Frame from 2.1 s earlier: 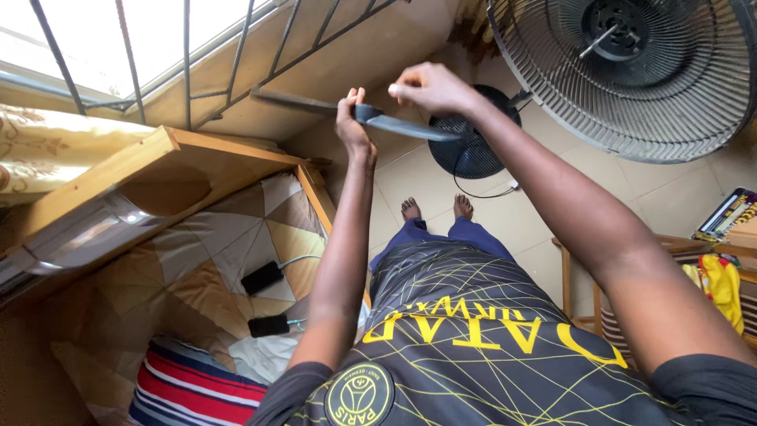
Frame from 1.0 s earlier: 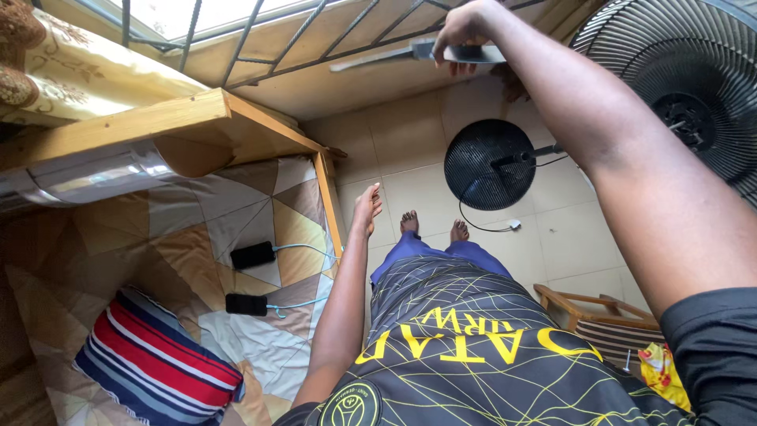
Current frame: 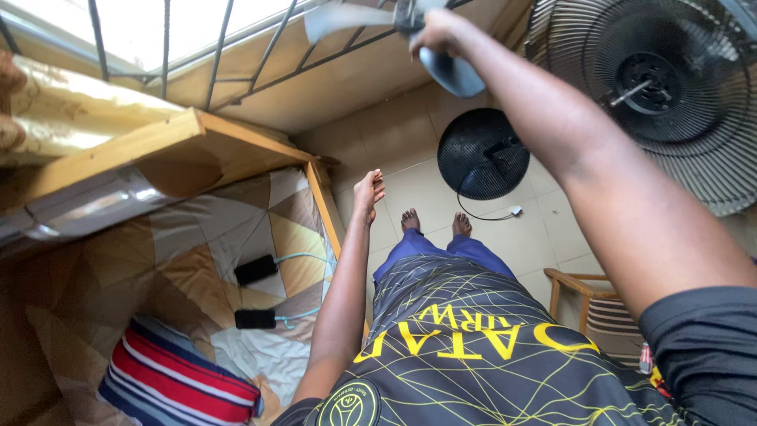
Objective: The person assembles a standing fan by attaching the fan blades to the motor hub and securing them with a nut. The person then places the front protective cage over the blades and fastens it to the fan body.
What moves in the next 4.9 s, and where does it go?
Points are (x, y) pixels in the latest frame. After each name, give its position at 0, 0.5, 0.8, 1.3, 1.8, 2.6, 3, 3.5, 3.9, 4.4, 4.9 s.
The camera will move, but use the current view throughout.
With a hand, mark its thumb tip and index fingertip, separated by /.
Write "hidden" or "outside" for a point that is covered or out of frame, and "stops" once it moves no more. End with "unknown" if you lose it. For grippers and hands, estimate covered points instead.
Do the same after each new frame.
grey three-blade fan propeller: (408, 17) (444, 165) (486, 215) (573, 261) outside outside outside stops
black standing fan with rear cage: (647, 83) (647, 83) (647, 83) (647, 83) (647, 83) (647, 83) (647, 83) (647, 83) (647, 83) (647, 83) (610, 57)
left hand: (375, 169)/(382, 173) (404, 171)/(408, 175) (417, 175)/(419, 179) (458, 194)/(459, 199) (493, 198)/(492, 201) (519, 206)/(513, 211) (544, 209)/(529, 198) (546, 189)/(566, 189) (523, 156)/(531, 160) (581, 65)/(574, 73) (578, 74)/(561, 92)
right hand: (414, 56)/(429, 44) (450, 191)/(455, 184) (486, 236)/(491, 240) (567, 278)/(569, 285) (732, 246)/(754, 253) outside (736, 169)/(751, 160) (548, 190)/(547, 178) (682, 160)/(680, 138) (668, 110)/(754, 58) (698, 116)/(724, 89)

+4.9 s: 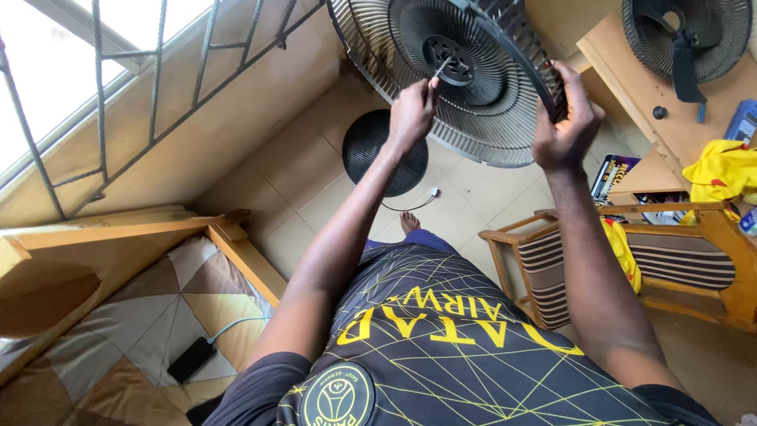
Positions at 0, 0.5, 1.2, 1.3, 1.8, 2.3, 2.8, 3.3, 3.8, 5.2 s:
black standing fan with rear cage: (452, 62) (446, 66) (452, 68) (453, 71) (428, 87) (384, 127) (384, 116) (382, 115) (390, 119) (389, 93)
left hand: (437, 79)/(432, 98) (433, 84)/(429, 99) (440, 87)/(428, 90) (436, 79)/(426, 75) (295, 67)/(295, 53) (351, 161)/(352, 149) (355, 171)/(359, 161) (356, 170)/(363, 160) (359, 170)/(369, 163) (376, 112)/(380, 118)
right hand: (546, 94)/(555, 64) (543, 103)/(550, 77) (536, 106)/(559, 72) (539, 127)/(552, 78) (519, 84)/(521, 65) (453, 115)/(443, 101) (434, 96)/(438, 73) (430, 96)/(432, 73) (437, 100)/(426, 80) (462, 46)/(461, 38)

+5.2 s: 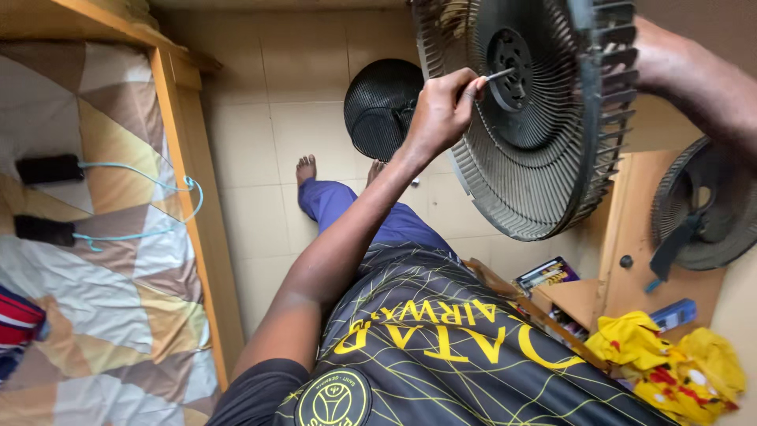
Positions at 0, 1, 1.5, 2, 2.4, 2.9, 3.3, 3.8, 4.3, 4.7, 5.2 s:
black standing fan with rear cage: (515, 71) (567, 143) stops
left hand: (480, 78)/(476, 87) (421, 90)/(412, 105) (428, 129)/(428, 120) (448, 97)/(456, 124) (369, 101)/(404, 91) (524, 97)/(516, 95) (489, 139)/(505, 116) (327, 162)/(313, 163) (425, 193)/(419, 186) (485, 198)/(482, 192) (445, 161)/(438, 156)
right hand: (582, 78)/(586, 70) (631, 104)/(666, 80) (457, 212)/(448, 225) (448, 145)/(477, 105) (414, 187)/(412, 198) (396, 220)/(395, 217) (405, 213)/(408, 211) (413, 224)/(416, 221) (517, 222)/(521, 227) (627, 228)/(650, 256) (631, 235)/(639, 242)

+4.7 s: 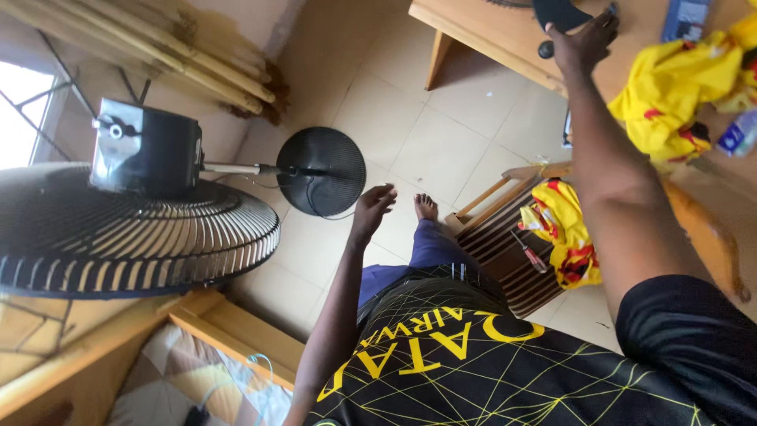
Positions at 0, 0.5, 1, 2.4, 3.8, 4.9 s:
grey three-blade fan propeller: (558, 12) (558, 12) (558, 12) (558, 12) outside (449, 51)
round black blade nut: (545, 50) (545, 50) (545, 50) outside hidden outside
left hand: (392, 193)/(392, 185) (341, 205)/(344, 198) (424, 67)/(440, 63) (514, 68)/(518, 72) (476, 59)/(473, 51) (459, 142)/(464, 141)
right hand: (549, 29)/(608, 12) (543, 46)/(564, 34) (556, 59)/(556, 55) outside (581, 24)/(590, 15) (516, 44)/(506, 45)

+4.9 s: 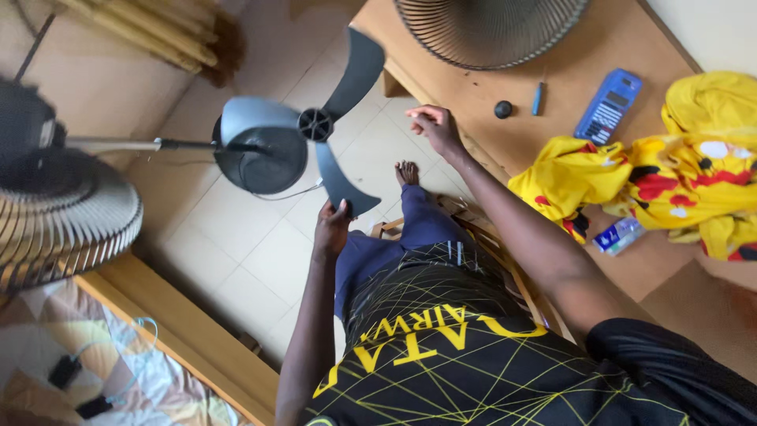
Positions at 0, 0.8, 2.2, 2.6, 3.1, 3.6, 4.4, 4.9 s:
grey three-blade fan propeller: (315, 124) (176, 41) (38, 326) (35, 325) (47, 289) (62, 269) (95, 232) (94, 218)
left hand: (344, 200)/(350, 199) (259, 220)/(253, 222) (137, 388)/(101, 389) (130, 385)/(74, 383) (14, 367)/outside (43, 303)/(39, 273) (57, 274)/(40, 249) (66, 251)/(37, 224)
right hand: (416, 117)/(410, 114) (318, 121)/(299, 133) (93, 372)/(95, 360) (85, 356)/(85, 355) (75, 353)/(79, 335) (63, 367)/(41, 349) (85, 333)/(94, 292) (76, 175)/(84, 177)

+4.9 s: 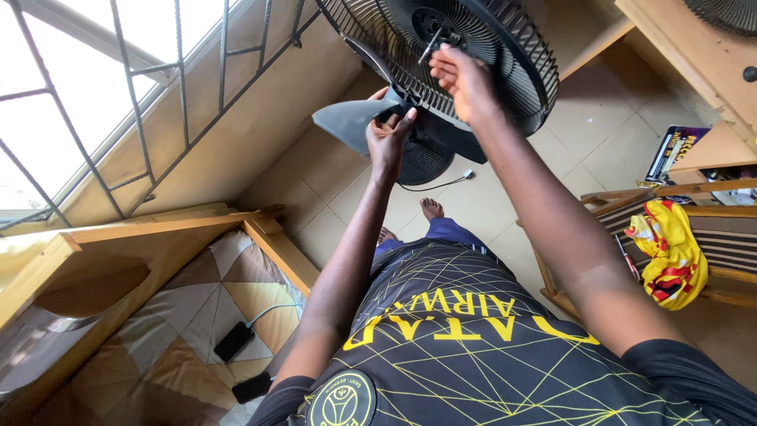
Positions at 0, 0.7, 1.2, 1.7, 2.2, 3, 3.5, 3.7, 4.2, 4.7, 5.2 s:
grey three-blade fan propeller: (396, 106) (414, 79) (422, 63) (426, 52) (425, 53) (431, 57) (433, 54) (438, 60) (444, 65) (445, 59) (452, 56)
black standing fan with rear cage: (447, 31) (461, 43) (519, 58) (534, 44) (525, 39) (503, 24) (496, 2) stops
left hand: (413, 113)/(390, 88) (423, 97)/(396, 77) (437, 81)/(399, 60) (447, 69)/(405, 53) (444, 66)/(403, 54) (447, 69)/(412, 56) (453, 57)/(413, 58) (458, 61)/(418, 60) (465, 67)/(424, 54) (462, 68)/(423, 42) (464, 68)/(425, 40)
right hand: (445, 47)/(435, 56) (428, 57)/(431, 64) (445, 39)/(442, 43) (445, 37)/(441, 37) (442, 43)/(441, 36) (455, 42)/(452, 42) (463, 31)/(448, 31) (470, 38)/(463, 32) (474, 53)/(461, 43) (475, 46)/(463, 28) (481, 36)/(472, 48)

